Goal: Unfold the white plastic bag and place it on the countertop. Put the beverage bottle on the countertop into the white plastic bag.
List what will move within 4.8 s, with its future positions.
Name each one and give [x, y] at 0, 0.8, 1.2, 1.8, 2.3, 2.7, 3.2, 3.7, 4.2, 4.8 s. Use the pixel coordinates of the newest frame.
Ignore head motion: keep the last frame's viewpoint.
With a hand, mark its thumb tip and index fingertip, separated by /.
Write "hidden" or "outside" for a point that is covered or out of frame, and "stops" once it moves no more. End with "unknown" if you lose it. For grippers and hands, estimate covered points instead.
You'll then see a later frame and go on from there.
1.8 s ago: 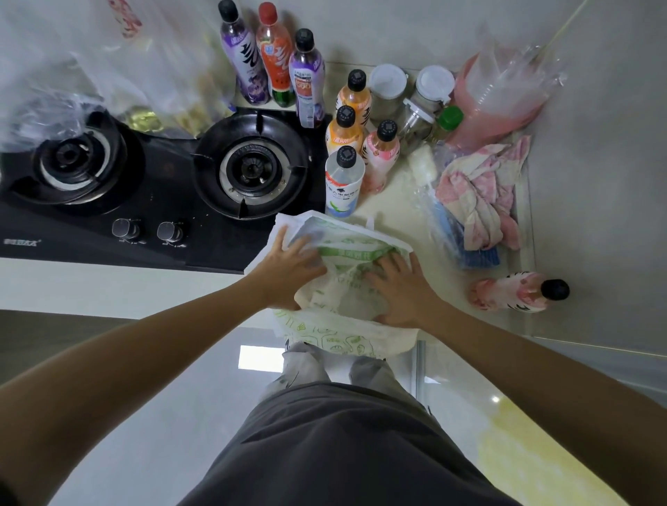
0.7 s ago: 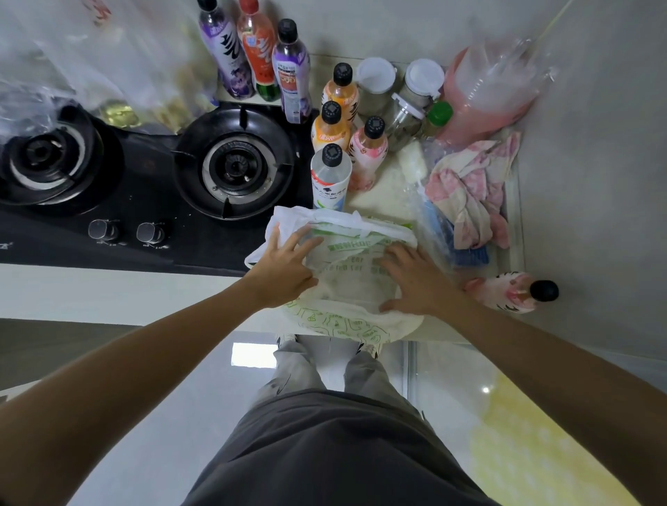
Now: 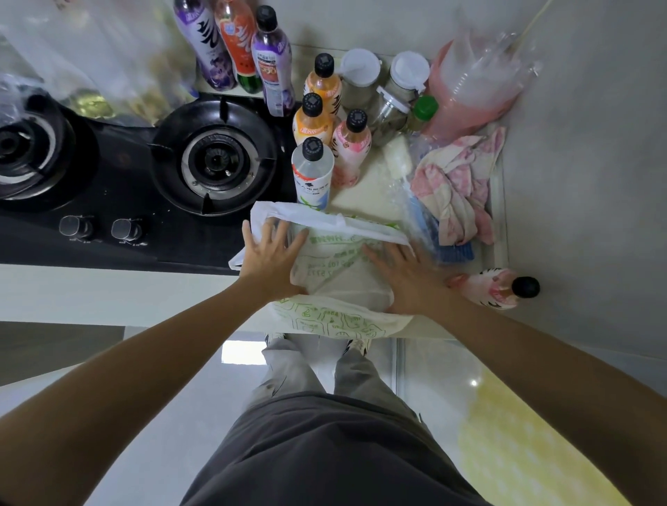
white plastic bag with green print: [333, 271] [338, 273] [333, 266] [332, 269] [343, 282] stops
clear bottle with white and blue label: [313, 174] [313, 174] [313, 174] [313, 174] [313, 174] [313, 174] [317, 171] [305, 183] [339, 278] [336, 292]
pink drink bottle with black cap: [493, 288] [493, 288] [493, 288] [493, 288] [493, 288] [493, 288] [488, 287] [404, 262] [384, 280] [389, 252]
left hand: [309, 293]/[299, 230] [316, 308]/[310, 254] [315, 296]/[306, 246] [312, 297]/[310, 240] [355, 291]/[356, 244] [338, 194]/[336, 144] [322, 158]/[311, 140] [321, 157]/[304, 128] [352, 274]/[342, 258] [346, 290]/[339, 273]
right hand: [374, 311]/[370, 245] [371, 306]/[382, 244] [372, 293]/[375, 253] [352, 297]/[362, 246] [417, 286]/[424, 258] [500, 293]/[521, 277] [500, 274]/[521, 280] [424, 247]/[438, 247] [388, 273]/[405, 271] [394, 244]/[412, 242]

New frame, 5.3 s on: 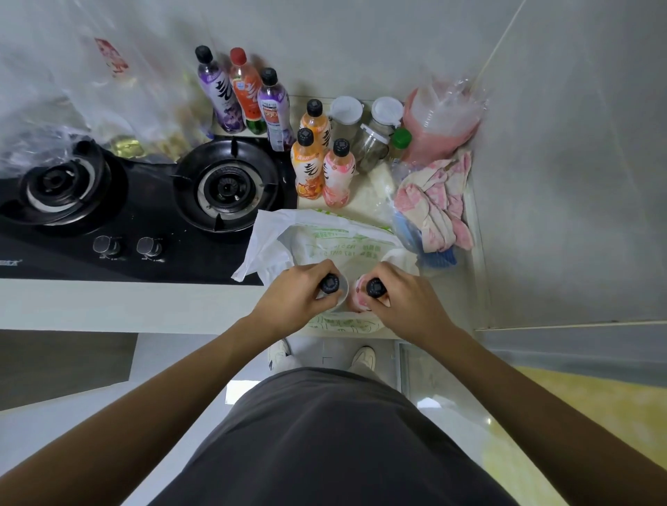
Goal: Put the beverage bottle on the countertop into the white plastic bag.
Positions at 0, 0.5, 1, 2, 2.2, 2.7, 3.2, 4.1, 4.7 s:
orange drink bottle with black cap: [307, 165] [307, 165] [307, 165] [310, 164] [313, 168] [325, 216] [335, 266] [329, 265] [329, 265]
pink drink bottle with black cap: [339, 173] [339, 173] [339, 173] [337, 173] [342, 176] [370, 220] [368, 262] stops
left hand: [343, 291]/[335, 279] [343, 303]/[338, 293] [349, 307]/[342, 294] [315, 150]/[303, 135] [316, 158]/[302, 152] [335, 196]/[319, 184] [342, 260]/[325, 254] [320, 205]/[306, 204] [282, 101]/[273, 62]
right hand: [363, 292]/[375, 288] [376, 293]/[386, 287] [361, 304]/[375, 293] [330, 154]/[342, 147] [336, 159]/[351, 156] [369, 202]/[389, 206] [361, 256]/[382, 254] [344, 193]/[355, 183] [306, 117]/[316, 109]

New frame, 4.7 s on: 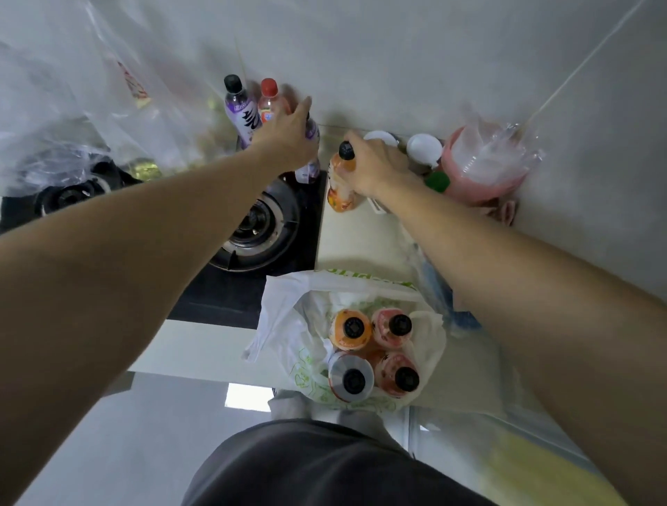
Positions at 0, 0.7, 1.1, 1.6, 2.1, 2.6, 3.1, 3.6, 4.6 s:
purple drink bottle with black cap: [306, 151] [314, 180] [325, 234] [328, 290] [333, 273] [337, 285] [346, 286] stops
orange drink bottle with black cap: [342, 179] [356, 203] [397, 251] [397, 284] [380, 279] [383, 286] stops
red-orange drink bottle with red cap: [272, 104] [272, 104] [272, 104] [272, 104] [272, 104] [272, 104] [272, 104] [272, 104] [269, 122]
left hand: [313, 141]/[307, 99] [322, 162]/[311, 153] [338, 212]/[327, 197] [349, 268]/[337, 257] [340, 262]/[332, 254] [352, 274]/[340, 265] [358, 292]/[352, 279] [350, 262]/[331, 245] [245, 122]/[240, 78]
right hand: [338, 162]/[350, 151] [356, 183]/[369, 174] [404, 228]/[426, 225] [394, 264]/[413, 260] [381, 263]/[397, 258] [378, 283]/[395, 279] [378, 284]/[388, 276] [357, 246]/[371, 226] [264, 118]/[257, 80]

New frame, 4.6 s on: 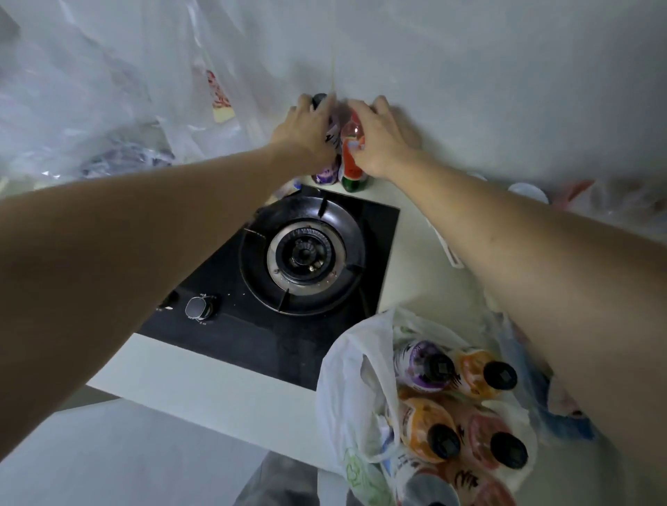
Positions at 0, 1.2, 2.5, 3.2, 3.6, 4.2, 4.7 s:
purple drink bottle with black cap: [325, 144] [377, 289] [370, 482] [378, 456] [381, 454] [386, 471] [380, 484]
red-orange drink bottle with red cap: [353, 151] [457, 304] [369, 341] [383, 375] [386, 390] [387, 409] [388, 408]
left hand: [328, 148]/[331, 99] [393, 249]/[373, 224] [382, 438]/[358, 430] [387, 435]/[369, 426] [395, 444]/[371, 425] [408, 483]/[375, 452] [397, 474]/[370, 466]
right hand: [350, 146]/[349, 103] [459, 270]/[479, 258] [352, 338]/[371, 320] [367, 372]/[375, 348] [377, 389]/[383, 372] [390, 422]/[383, 396] [391, 410]/[381, 396]

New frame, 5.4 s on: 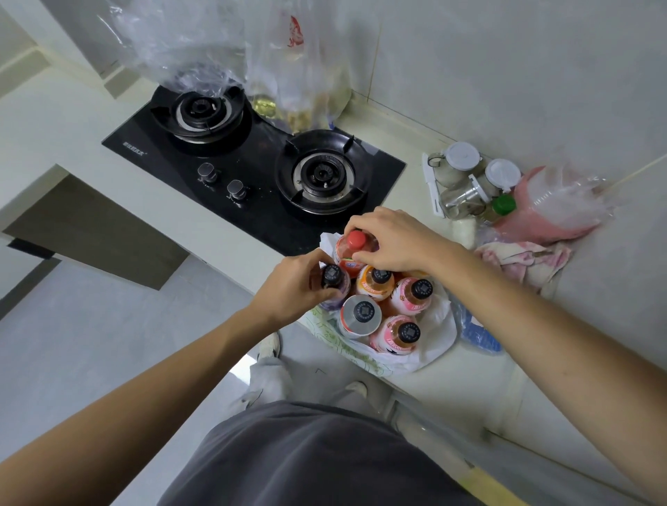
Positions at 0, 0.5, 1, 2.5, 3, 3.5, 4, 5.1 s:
white plastic bag with green print: [379, 307] [379, 307] [358, 304] [372, 297] [376, 294] [398, 298] [392, 281] [440, 215]
purple drink bottle with black cap: [388, 246] [388, 246] [388, 246] [388, 246] [388, 246] [388, 246] [388, 246] [446, 175]
orange drink bottle with black cap: [420, 261] [420, 261] [420, 261] [420, 261] [420, 261] [420, 261] [422, 260] [469, 207]
left hand: [341, 291]/[332, 268] [304, 261]/[304, 262] [309, 276]/[292, 285] [398, 268]/[394, 262] [407, 274]/[382, 268] [405, 219]/[403, 231] [405, 150]/[407, 182] [511, 42]/[509, 80]
right hand: [354, 256]/[349, 238] [343, 251]/[350, 226] [319, 274]/[340, 240] [421, 329]/[424, 322] [434, 315]/[432, 318] [500, 218]/[482, 231] [508, 196]/[484, 197] [579, 88]/[553, 106]

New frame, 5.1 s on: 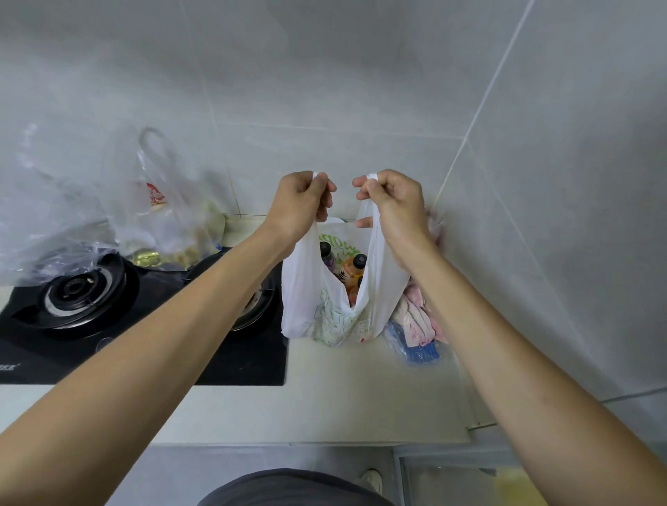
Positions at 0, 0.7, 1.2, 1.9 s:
white plastic bag with green print: [339, 287] [346, 279] [352, 284] [357, 288]
purple drink bottle with black cap: [327, 259] [337, 253] [334, 244] [331, 252]
orange drink bottle with black cap: [354, 271] [360, 274] [367, 282] [372, 279]
left hand: [320, 177]/[331, 195] [324, 183]/[333, 199] [329, 196]/[334, 211] [325, 210]/[324, 217]
right hand: [371, 187]/[363, 201] [364, 190]/[357, 201] [375, 212]/[374, 218] [400, 229]/[401, 238]

